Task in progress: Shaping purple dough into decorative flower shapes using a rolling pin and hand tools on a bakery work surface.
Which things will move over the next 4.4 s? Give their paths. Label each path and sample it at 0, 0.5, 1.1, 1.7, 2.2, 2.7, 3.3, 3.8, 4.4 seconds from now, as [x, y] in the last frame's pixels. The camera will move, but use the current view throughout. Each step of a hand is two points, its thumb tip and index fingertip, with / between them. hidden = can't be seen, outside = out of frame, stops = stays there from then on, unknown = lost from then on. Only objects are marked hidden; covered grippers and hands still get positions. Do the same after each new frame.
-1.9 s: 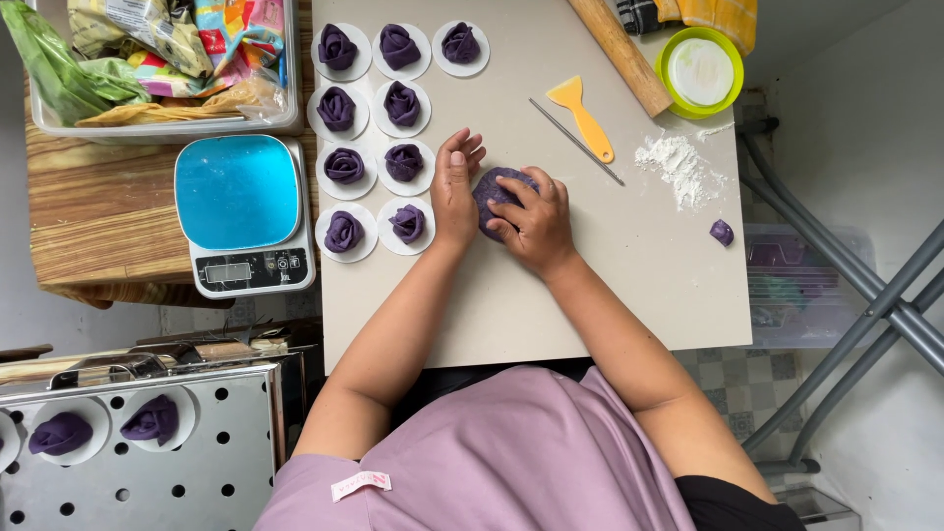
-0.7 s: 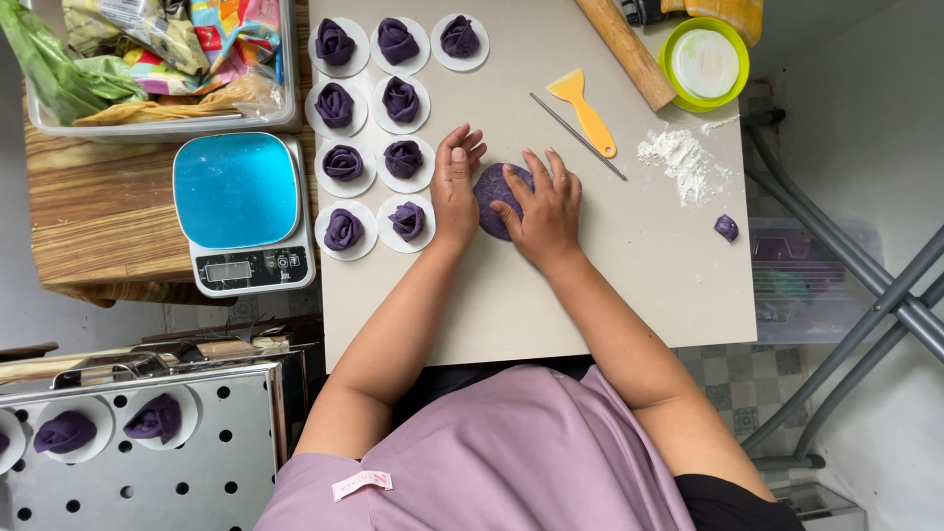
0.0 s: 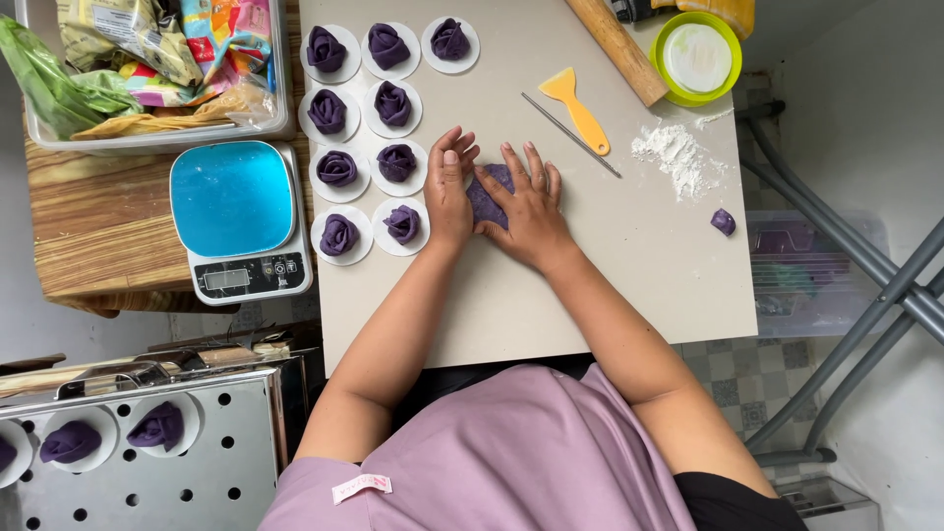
left hand: [446, 154]/[456, 130] [447, 153]/[458, 129] [446, 154]/[458, 128] [447, 153]/[458, 128] [447, 154]/[459, 128] [448, 154]/[460, 130] [449, 154]/[461, 129] [516, 189]/[508, 145] [564, 234]/[545, 160]
right hand: [468, 233]/[476, 168] [466, 251]/[463, 184] [469, 256]/[464, 195] [468, 255]/[463, 191] [467, 256]/[463, 198] [488, 220]/[510, 156] [487, 220]/[506, 157] [495, 208]/[513, 155] [549, 173]/[562, 130]

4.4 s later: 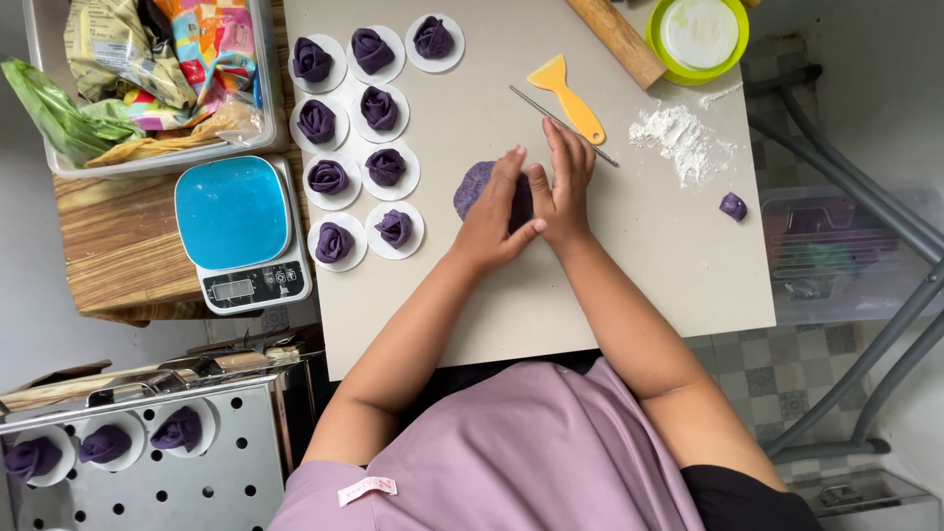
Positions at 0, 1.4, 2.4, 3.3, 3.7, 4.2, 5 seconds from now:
thin metal rod: [563, 125] [563, 124] [507, 206] [498, 224] [497, 235] [497, 222] [521, 181]
left hand: [550, 229]/[527, 154] [551, 261]/[511, 197] [503, 224]/[459, 173] [517, 265]/[464, 210] [515, 282]/[468, 229] [518, 262]/[463, 208] [501, 220]/[466, 169]
right hand: [532, 167]/[545, 121] [541, 161]/[552, 145] [524, 206]/[540, 196] [508, 255]/[528, 195] [512, 278]/[533, 214] [509, 245]/[526, 184] [530, 176]/[551, 172]

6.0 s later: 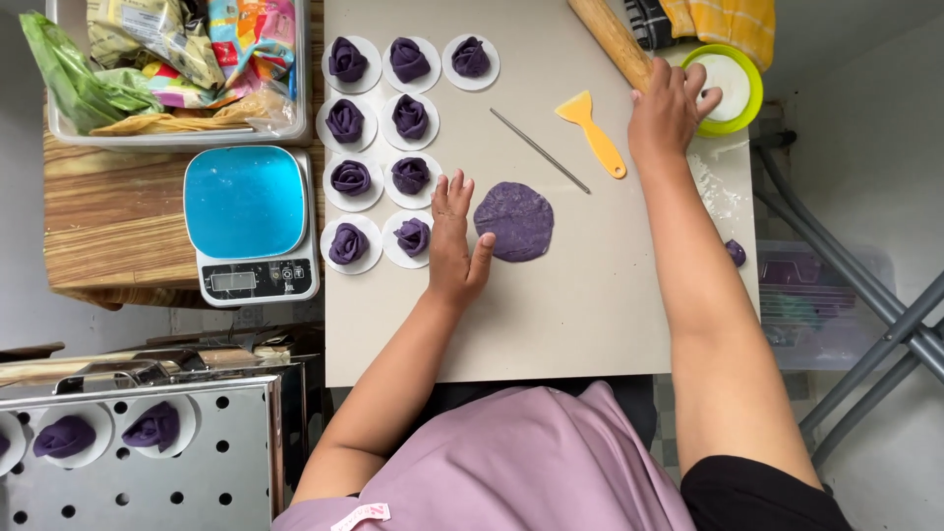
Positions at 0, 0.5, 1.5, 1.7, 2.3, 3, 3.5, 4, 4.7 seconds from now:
wooden rolling pin: [619, 49] [539, 240] [524, 188] [534, 211] [548, 257] [526, 183] [536, 181] [575, 138] [584, 145]
left hand: [489, 233]/[469, 184] [521, 222]/[482, 170] [495, 118]/[459, 70] [518, 174]/[461, 125] [538, 294]/[488, 232] [518, 117]/[465, 66] [529, 185]/[530, 174] [515, 196]/[514, 169] [521, 189]/[520, 183]
right hand: [634, 96]/[651, 69] [566, 247]/[568, 210] [543, 130]/[569, 76] [556, 177]/[575, 128] [556, 287]/[584, 238] [539, 132]/[566, 86] [555, 206]/[572, 172] [592, 172]/[610, 150] [562, 189]/[559, 176]

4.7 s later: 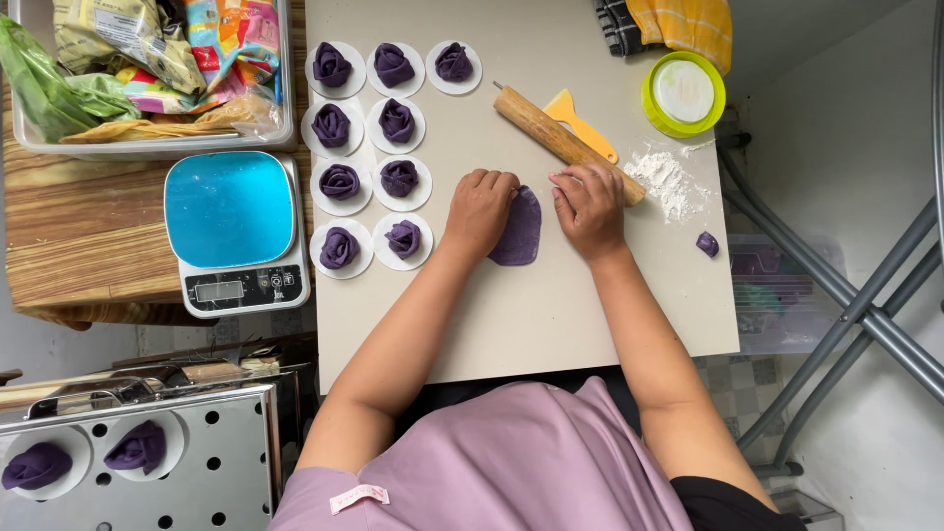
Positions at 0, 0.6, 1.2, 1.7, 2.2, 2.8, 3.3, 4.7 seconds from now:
flattened purple dough piece: [507, 224] [515, 236] [549, 253] [519, 224] stops
left hand: [512, 191]/[511, 185] [515, 210]/[514, 208] [546, 240]/[550, 238] [506, 212]/[498, 173] [543, 237]/[527, 189] [541, 228]/[518, 181] [524, 207]/[521, 180] [526, 222]/[539, 200]
right hand: [554, 189]/[551, 178] [517, 220]/[526, 188] [542, 254]/[546, 243] [548, 199]/[556, 177] [549, 214]/[556, 212] [548, 215]/[557, 217] [547, 212]/[549, 211] [547, 228]/[574, 187]

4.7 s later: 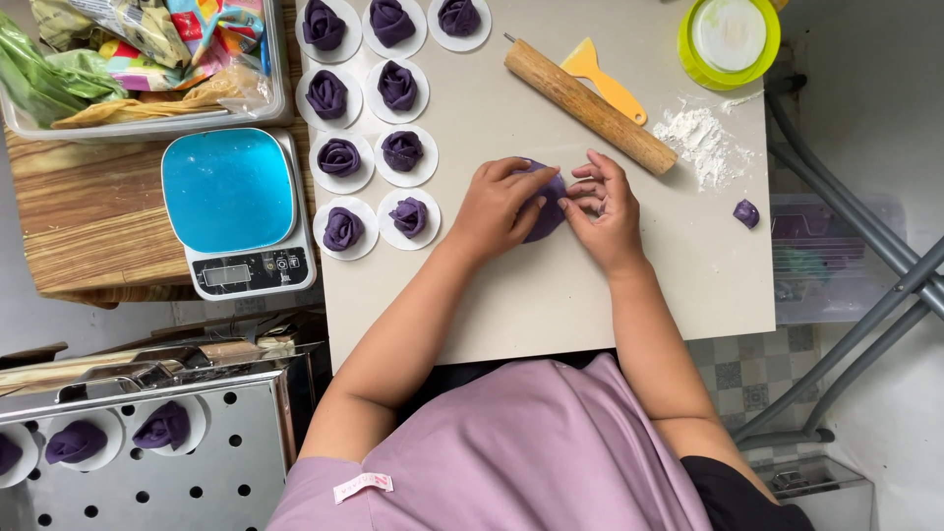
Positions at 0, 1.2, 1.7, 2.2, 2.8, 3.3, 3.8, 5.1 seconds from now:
flattened purple dough piece: [534, 201] [532, 200] [518, 201] [514, 192] [516, 192] [516, 193] [523, 198] [523, 198]
wooden rolling pin: [590, 106] [590, 106] [590, 106] [590, 106] [590, 106] [588, 106] [550, 185] [539, 171]
left hand: [539, 195]/[553, 169] [533, 198]/[544, 181] [473, 143]/[492, 133] [547, 208]/[559, 186] [572, 247]/[559, 210] [562, 247]/[558, 222] [511, 176]/[519, 156] [513, 161]/[491, 114]
right hand: [564, 199]/[593, 153] [566, 190]/[570, 168] [551, 210]/[573, 159] [545, 210]/[575, 155] [592, 180]/[608, 143] [588, 140]/[616, 107] [562, 205]/[583, 169] [578, 160]/[576, 124]

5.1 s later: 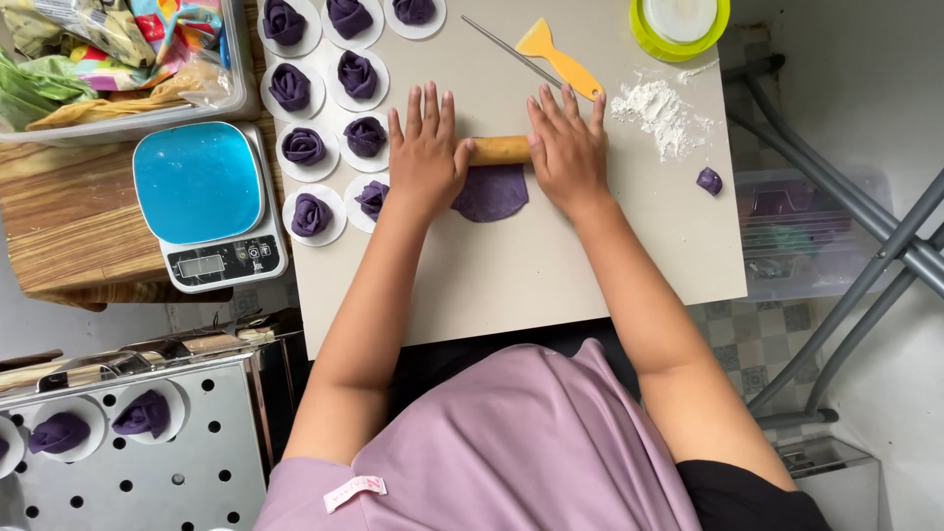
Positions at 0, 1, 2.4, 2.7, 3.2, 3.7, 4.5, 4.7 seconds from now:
wooden rolling pin: [500, 150] [507, 159] [547, 77] [555, 65] stops
left hand: [470, 140]/[447, 95] [488, 161]/[447, 113] [494, 230]/[453, 174] [497, 198]/[460, 140] [488, 184]/[474, 133] [481, 175]/[479, 136] [477, 165]/[475, 127] [469, 157]/[465, 119]
right hand: [532, 135]/[529, 101] [513, 157]/[530, 110] [561, 115]/[582, 85] [515, 148]/[512, 116] [471, 160]/[476, 114] [484, 155]/[483, 126] [476, 152]/[476, 136] [472, 150]/[476, 138]

